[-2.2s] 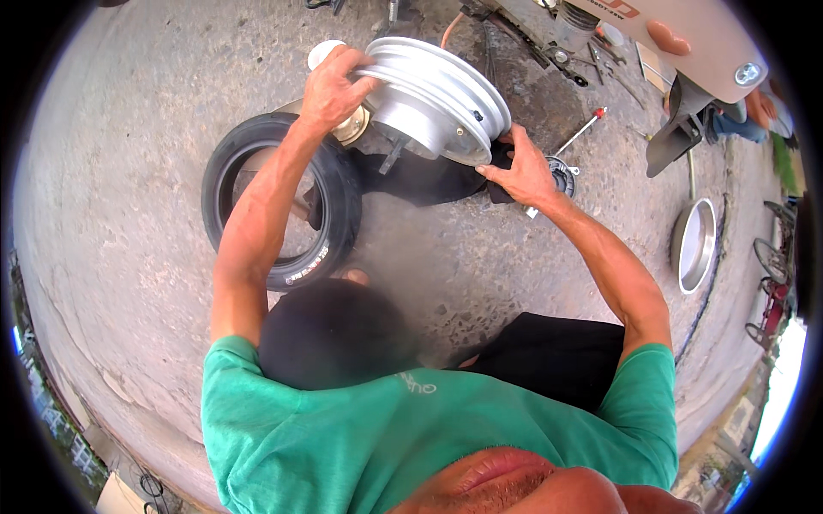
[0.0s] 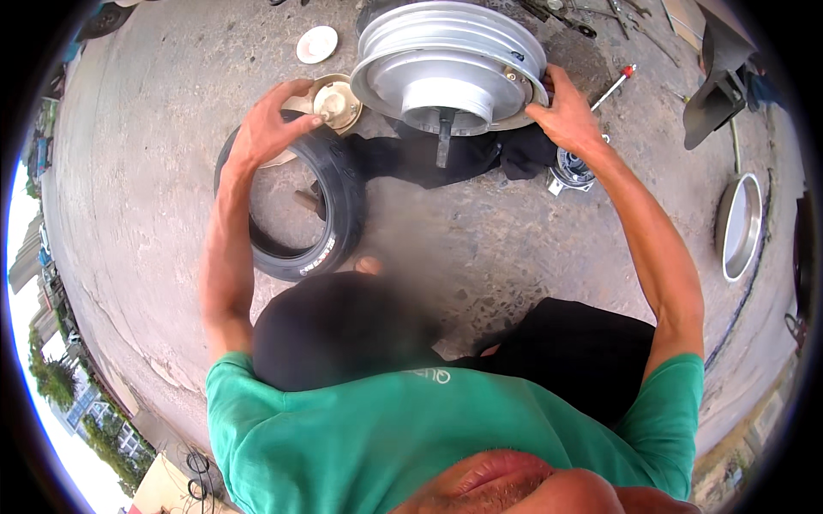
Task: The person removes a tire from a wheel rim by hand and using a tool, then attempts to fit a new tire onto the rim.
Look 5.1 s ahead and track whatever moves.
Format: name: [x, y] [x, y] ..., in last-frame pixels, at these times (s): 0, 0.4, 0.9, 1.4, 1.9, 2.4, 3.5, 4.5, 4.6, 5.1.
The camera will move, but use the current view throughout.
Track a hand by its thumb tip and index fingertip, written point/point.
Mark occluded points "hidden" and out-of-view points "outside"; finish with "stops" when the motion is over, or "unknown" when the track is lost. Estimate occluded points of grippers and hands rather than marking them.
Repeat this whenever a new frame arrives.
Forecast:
silver wheel rim with hub motor: [447, 71] [451, 77] [458, 77] [471, 107] [474, 99] [474, 99] [450, 97] [461, 65] [457, 63] [454, 62]
black rubber tire: [291, 197] [285, 198] [287, 214] [469, 118] [450, 109] [466, 104] [451, 97] [461, 75] stops
left hand: [331, 107]/[320, 72] [252, 162]/[240, 113] [215, 189]/[206, 135] [434, 65]/outside [453, 54]/outside [435, 61]/outside [290, 29]/[334, 34] outside/[310, 3] outside outside
right hand: [529, 99]/[540, 66] [529, 110]/[539, 72] [528, 113]/[536, 55] [586, 39]/[536, 42] [595, 75]/[552, 49] [563, 112]/[546, 29] [563, 121]/[566, 56] [573, 92]/[571, 55] [576, 92]/[573, 55] [586, 110]/[581, 70]

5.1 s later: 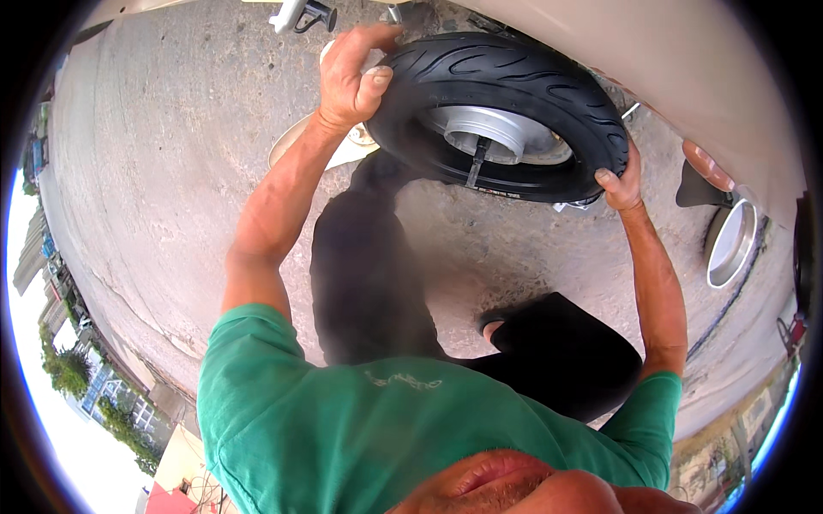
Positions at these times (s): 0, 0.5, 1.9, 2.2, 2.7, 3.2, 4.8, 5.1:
silver wheel rim with hub motor: [495, 134] [503, 132] [533, 152] [540, 155] [538, 158] [528, 146] [526, 157] [534, 158]
black rubber tire: [496, 118] [506, 116] [534, 134] [540, 137] [539, 133] [522, 126] [512, 142] [522, 139]
metal tire lever with red grip: [630, 111] [630, 111] [630, 111] [630, 111] [639, 124] [636, 215] [518, 261] [519, 251]
left hand: [389, 65]/[394, 35] [359, 18]/[369, 31] [461, 241]/[437, 245] [590, 199]/[598, 183] [613, 142]/[606, 123] [620, 191]/[619, 187] [479, 255]/[476, 245] [461, 247]/[439, 244]
right hand: [598, 170]/[603, 119] [593, 154]/[599, 108] [565, 155]/[567, 106] [568, 158]/[566, 111] [565, 158]/[564, 109] [573, 153]/[571, 105] [579, 153]/[582, 102] [580, 148]/[584, 96]

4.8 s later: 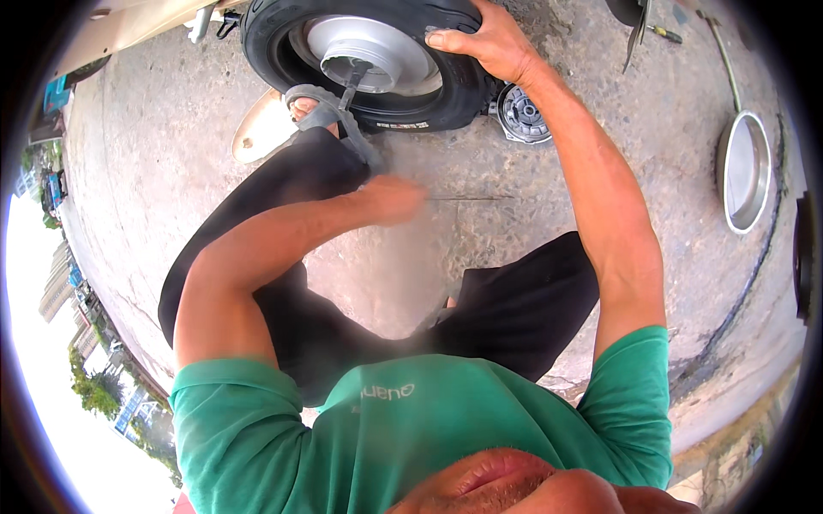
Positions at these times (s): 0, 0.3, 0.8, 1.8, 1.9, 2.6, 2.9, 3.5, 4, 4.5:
silver wheel rim with hub motor: [364, 55] [374, 54] [372, 54] [390, 55] [385, 55] [379, 55] [378, 53] [383, 53] [410, 54] [409, 52]
black rubber tire: [365, 54] [374, 48] [378, 58] [389, 48] [383, 48] [380, 48] [380, 51] [390, 52] [432, 51] [431, 48]
metal tire lever with red grip: [450, 198] [403, 161] [351, 97] hidden hidden hidden hidden [266, 162] [307, 90] [312, 92]
left hand: [422, 207]/[421, 199] [355, 176]/[339, 179] [306, 131]/[294, 144] [285, 189]/[306, 193] [284, 207]/[305, 210] [306, 315]/[329, 317] [291, 307]/[312, 311] [254, 211]/[267, 227] [316, 101]/[310, 115] [328, 97]/[318, 110]
right hand: [437, 36]/outside [435, 31]/outside [460, 42]/[461, 9] [483, 46]/[483, 12] [482, 47]/[482, 13] [474, 45]/[474, 11] [471, 44]/[469, 7] [479, 44]/[478, 9] [498, 45]/[497, 8] [500, 41]/[501, 2]

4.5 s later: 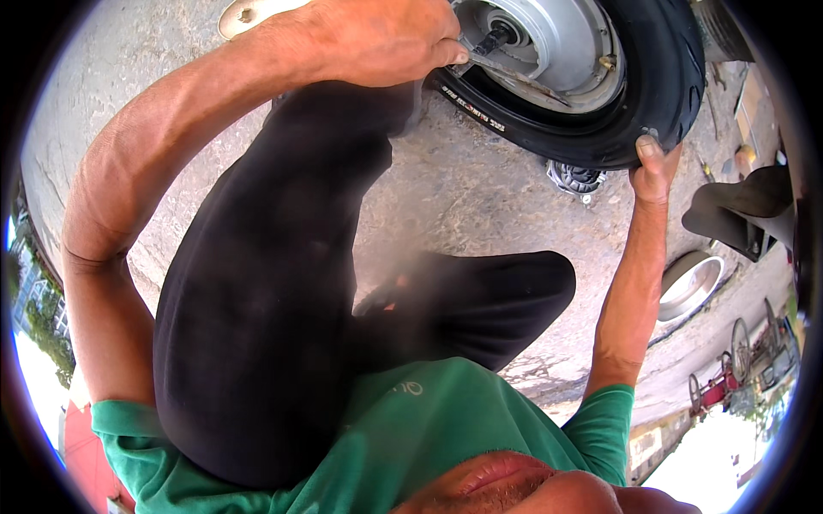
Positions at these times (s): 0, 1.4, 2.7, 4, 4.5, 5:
silver wheel rim with hub motor: [534, 45] [527, 42] [528, 56] [499, 19] [512, 36] [506, 25]
black rubber tire: [559, 62] [539, 58] [527, 73] [494, 36] [512, 48] [502, 34]
metal tire lever with red grip: [512, 75] [507, 116] [516, 162] [458, 93] [462, 96] [466, 99]
left hand: [456, 50]/[415, 48] [475, 126]/[428, 140] [513, 190]/[499, 203] [396, 102]/[414, 72] [434, 35]/[440, 43] [416, 128]/[418, 95]
right hand: [639, 136]/[652, 88] [628, 125]/[637, 84] [621, 100]/[633, 64] [568, 97]/[591, 65] stops

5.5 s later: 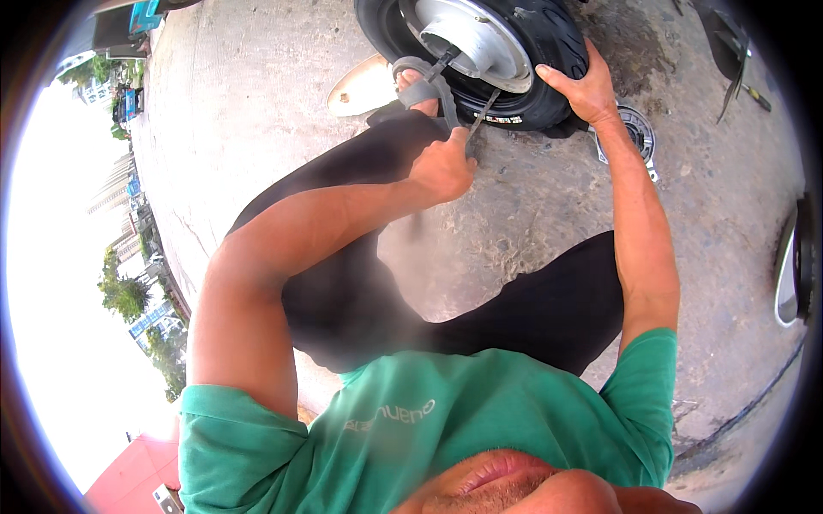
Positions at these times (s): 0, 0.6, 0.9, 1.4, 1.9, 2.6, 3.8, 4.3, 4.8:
silver wheel rim with hub motor: [471, 42] [469, 38] [474, 48] [474, 42] [468, 38] [470, 37] [475, 39] [491, 48] [496, 50]
black rubber tire: [472, 49] [472, 46] [473, 55] [470, 49] [469, 43] [473, 33] [480, 37] [495, 43] [499, 43]
metal tire lever with red grip: [481, 118] [475, 116] [507, 163] [501, 173] stops
left hand: [469, 162]/[459, 136] [459, 160]/[453, 141] [518, 213]/[511, 207] [421, 36]/[402, 38] outside outside outside [407, 31]/[437, 23] [415, 36]/[441, 26]
right hand: [541, 69]/[563, 37] [534, 59]/[561, 25] [531, 51]/[559, 20] [535, 47]/[560, 15] [543, 58]/[562, 24] [558, 76]/[579, 37] [591, 106]/[589, 71] outside/[575, 6] [563, 0]/[577, 9]

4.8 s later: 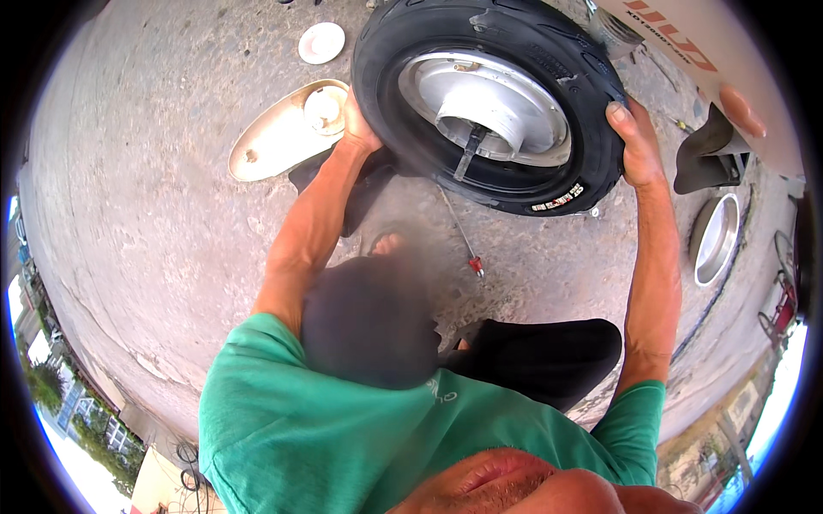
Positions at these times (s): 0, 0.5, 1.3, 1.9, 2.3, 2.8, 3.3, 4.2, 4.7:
silver wheel rim with hub motor: [485, 111] [483, 110] [487, 113] [480, 106] [476, 102] [472, 101] [455, 94] [474, 109] [481, 114]
black rubber tire: [490, 103] [487, 105] [497, 117] [491, 111] [486, 105] [481, 103] [463, 99] [485, 119] [490, 130]
left hand: [363, 71]/[394, 60] [344, 69]/[375, 61] outside outside outside outside [325, 3]/[353, 16] [391, 135]/[373, 155] [475, 255]/[466, 269]
right hand: [611, 102]/[588, 87] [602, 97]/[585, 82] [582, 184]/[597, 116] [590, 171]/[586, 109] [587, 168]/[582, 108] [594, 155]/[581, 95] [575, 136]/[564, 84] [571, 136]/[566, 80] [579, 133]/[565, 84]

